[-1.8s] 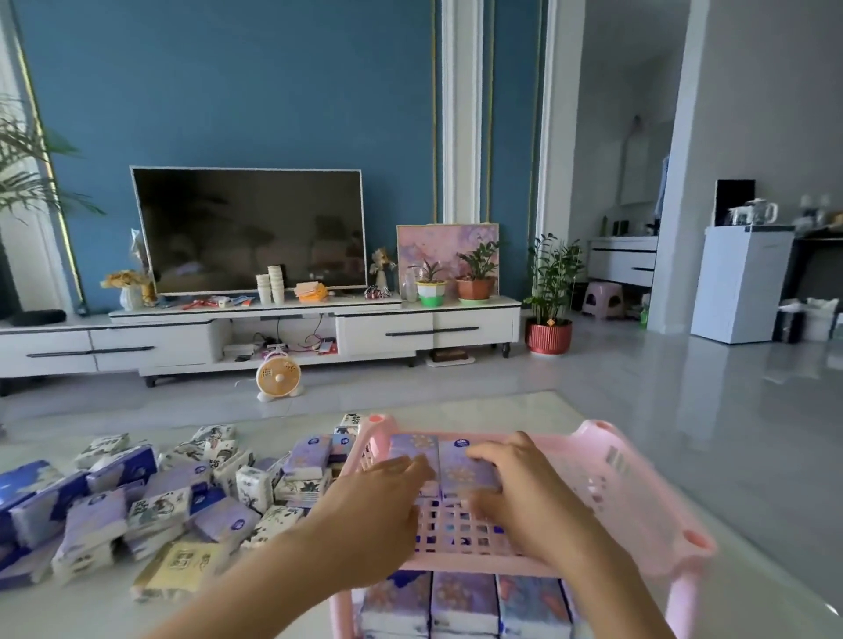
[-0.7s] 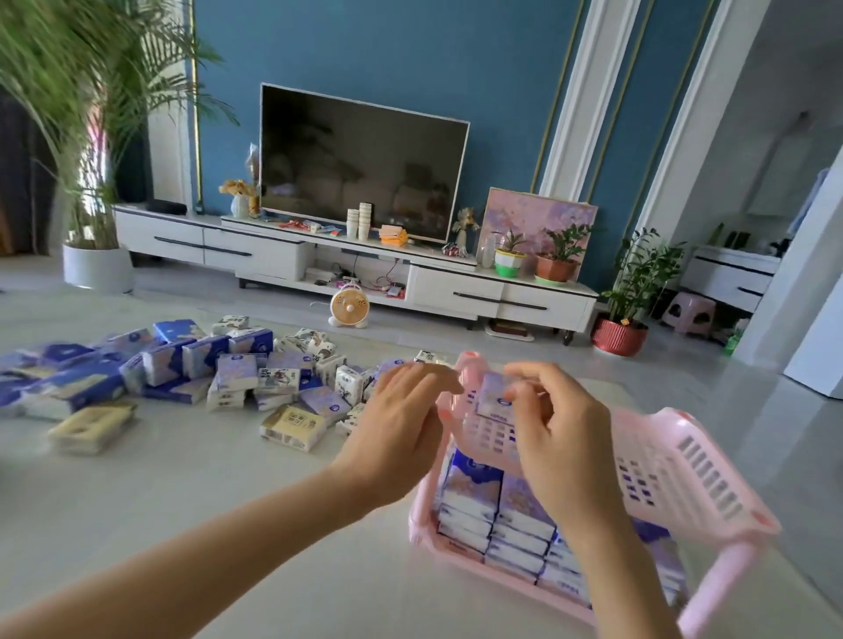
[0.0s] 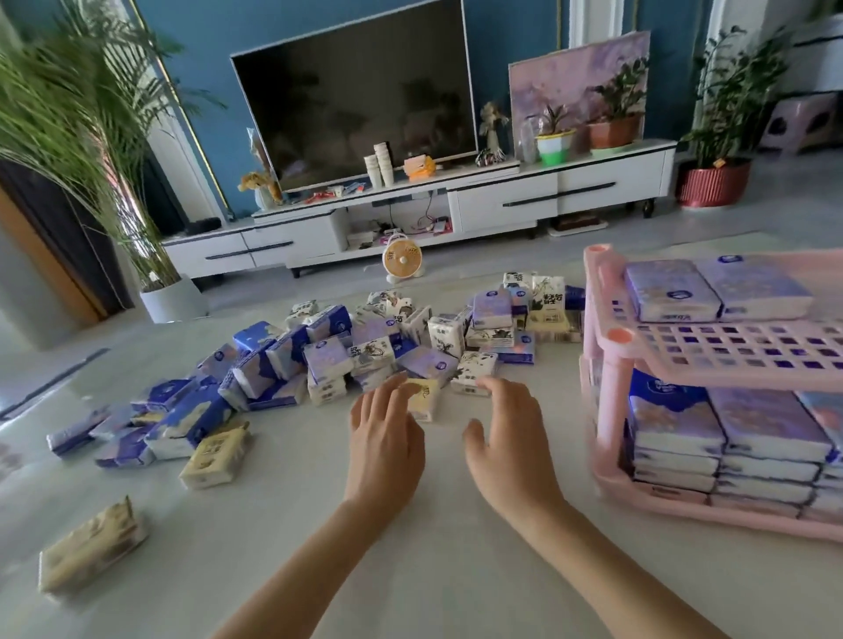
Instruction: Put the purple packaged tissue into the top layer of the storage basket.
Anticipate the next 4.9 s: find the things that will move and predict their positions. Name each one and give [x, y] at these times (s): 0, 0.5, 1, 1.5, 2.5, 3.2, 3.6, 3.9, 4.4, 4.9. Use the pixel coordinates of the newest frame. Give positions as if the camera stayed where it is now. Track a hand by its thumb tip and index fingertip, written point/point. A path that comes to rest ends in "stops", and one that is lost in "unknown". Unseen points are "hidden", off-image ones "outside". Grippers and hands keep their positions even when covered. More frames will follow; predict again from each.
purple floral tissue pack: [427, 364] [427, 364] [447, 369] [442, 344] outside [835, 286] [813, 288] [821, 288] [817, 286] [814, 278]
purple floral tissue pack: [491, 308] [493, 307] [494, 310] [487, 303] outside outside outside outside outside outside
left hand: [408, 416]/[419, 389] [421, 349]/[434, 304] [459, 375]/[427, 368] [489, 386]/[447, 304] outside/[841, 217] outside/[797, 227] [807, 263]/[737, 227] [835, 286]/[787, 230] outside/[787, 235] [571, 235]/[573, 196]
right hand: [471, 417]/[473, 374] [467, 324]/[473, 295] [484, 336]/[495, 329] [487, 351]/[492, 315] outside outside outside outside outside [751, 381]/[689, 389]

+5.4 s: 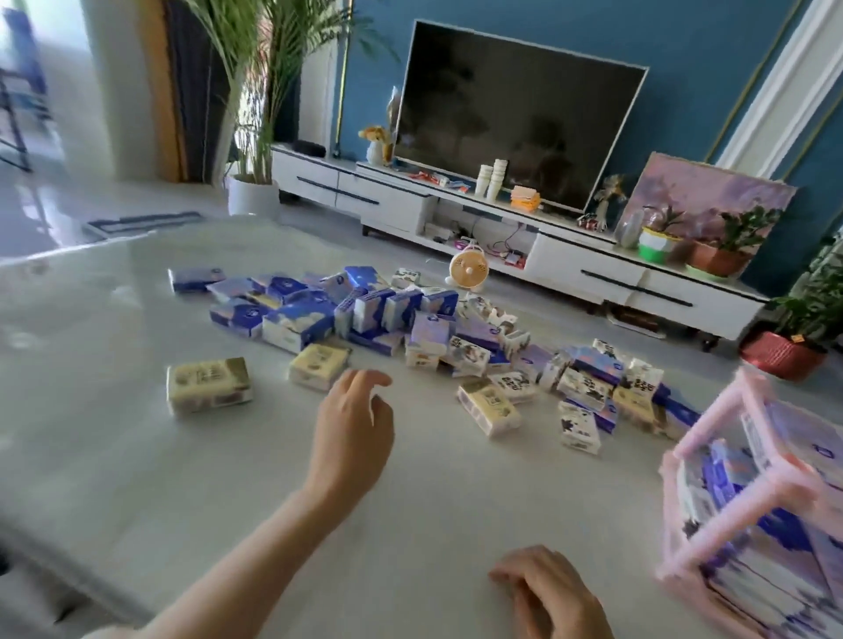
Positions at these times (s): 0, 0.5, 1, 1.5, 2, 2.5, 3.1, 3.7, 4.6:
blue and pink tissue pack: [371, 311] [371, 311] [369, 299] [570, 461] outside outside outside outside hidden
blue and purple tissue pack: [402, 310] [402, 310] [356, 281] [572, 371] outside outside outside outside outside
left hand: [369, 407]/[384, 384] [354, 354]/[363, 330] [361, 331]/[350, 305] [559, 464]/[550, 433] outside outside outside outside/[833, 456] outside
right hand: [517, 581]/[489, 565] [393, 337]/[383, 295] [361, 307]/[359, 280] [587, 366]/[541, 389] outside outside outside outside outside

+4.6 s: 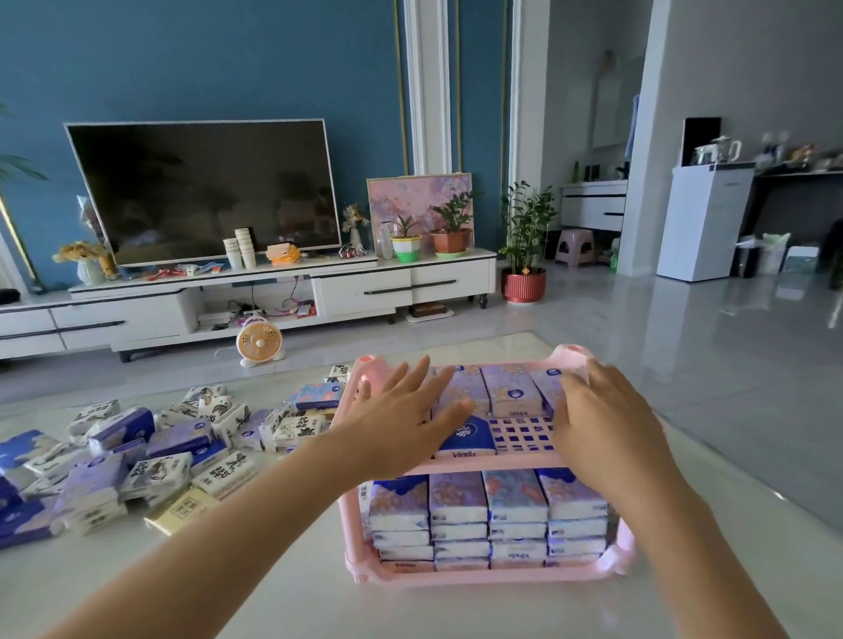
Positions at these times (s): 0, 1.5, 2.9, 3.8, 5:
purple floral tissue pack: [91, 484] [91, 484] [91, 484] outside [543, 415]
purple floral tissue pack: [179, 439] [179, 439] [157, 428] [63, 583] [565, 365]
left hand: [470, 405]/[456, 362] [188, 499]/[205, 461] [5, 613]/[39, 572] outside/[10, 518] [562, 438]/[536, 372]
right hand: [564, 397]/[559, 405] [322, 473]/[277, 483] [148, 447]/[164, 413] outside/[44, 574] [576, 367]/[575, 362]

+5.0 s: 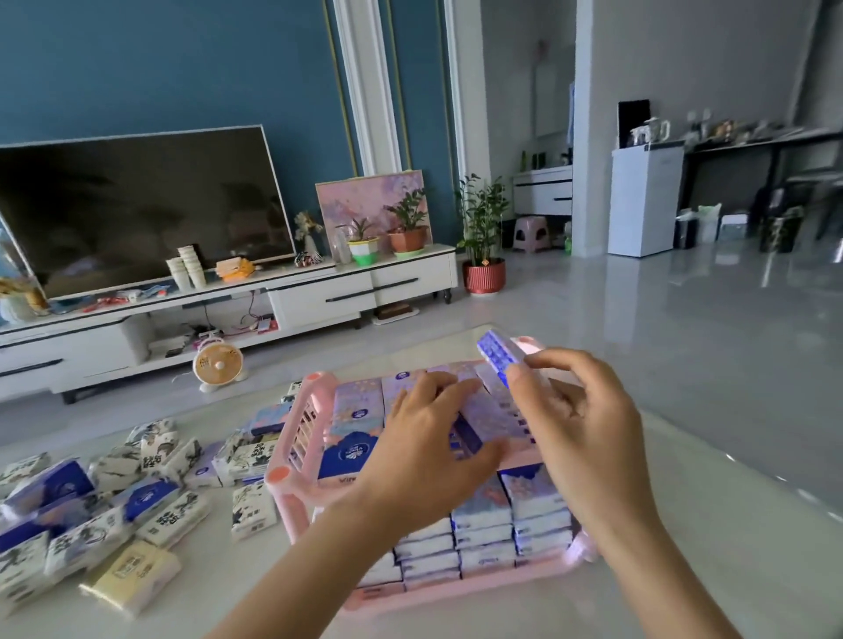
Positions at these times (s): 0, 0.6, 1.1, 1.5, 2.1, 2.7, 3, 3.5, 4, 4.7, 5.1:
purple floral tissue pack: [490, 422] [475, 428] [474, 428] [463, 432] stops
purple floral tissue pack: [508, 365] [520, 418] [525, 418] [525, 420] [523, 407] hidden hidden hidden hidden [535, 419] [535, 419]
left hand: [515, 440]/[487, 372] [488, 440]/[474, 392] [460, 364]/[455, 337] [489, 361]/[484, 349] [506, 377]/[502, 351] [399, 330]/[411, 313] [402, 407]/[385, 368] [420, 425]/[404, 391] [387, 402]/[385, 407] [355, 636]/[333, 538] outside/[130, 590]
right hand: [518, 367]/[520, 360] [506, 448]/[520, 445] [519, 427]/[515, 423] [524, 416]/[497, 406] [520, 473]/[523, 456] [487, 440]/[487, 414] [476, 368]/[481, 382] [434, 407]/[457, 365] [446, 434]/[459, 443] [455, 489]/[453, 447] [413, 557]/[425, 476]

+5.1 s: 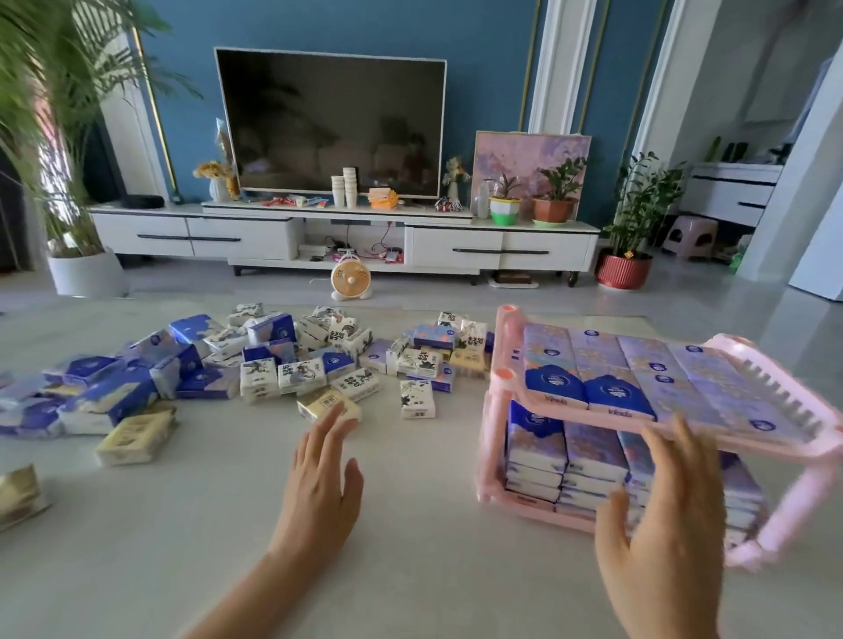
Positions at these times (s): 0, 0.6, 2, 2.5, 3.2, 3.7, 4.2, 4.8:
blue and pink tissue pack: [270, 353] [270, 353] [552, 291] [547, 331] stops
blue and purple tissue pack: [270, 329] [270, 329] [589, 332] [592, 336] [598, 340] stops
left hand: [355, 456]/[358, 417] [221, 401]/[222, 369] [575, 322]/[545, 265] [550, 350]/[550, 298] [557, 305]/[548, 279] [347, 392]/[366, 366] [301, 405]/[321, 375] [301, 402]/[319, 377]
right hand: [620, 481]/[639, 422] [283, 369]/[280, 342] [575, 273]/[555, 287] [608, 309]/[599, 318] [614, 301]/[608, 303] [399, 481]/[380, 486] [368, 384]/[360, 372] [421, 342]/[428, 316]

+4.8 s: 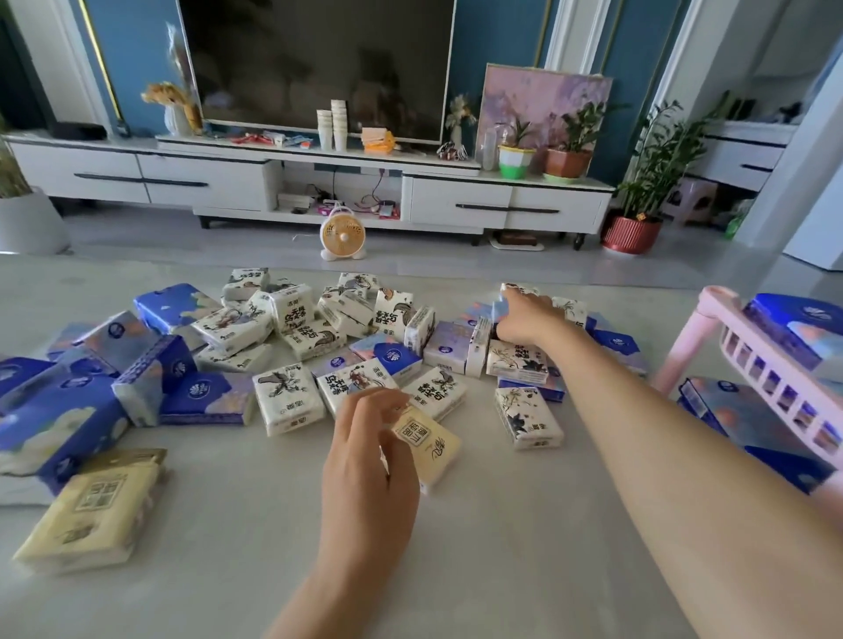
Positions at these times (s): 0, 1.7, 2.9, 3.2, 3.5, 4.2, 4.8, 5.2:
purple floral tissue pack: [449, 345] outside outside outside outside outside hidden hidden
left hand: [384, 442]/[413, 402] outside outside/[827, 281] outside outside [626, 401]/[644, 354] [288, 415]/[314, 386] [275, 415]/[278, 357]

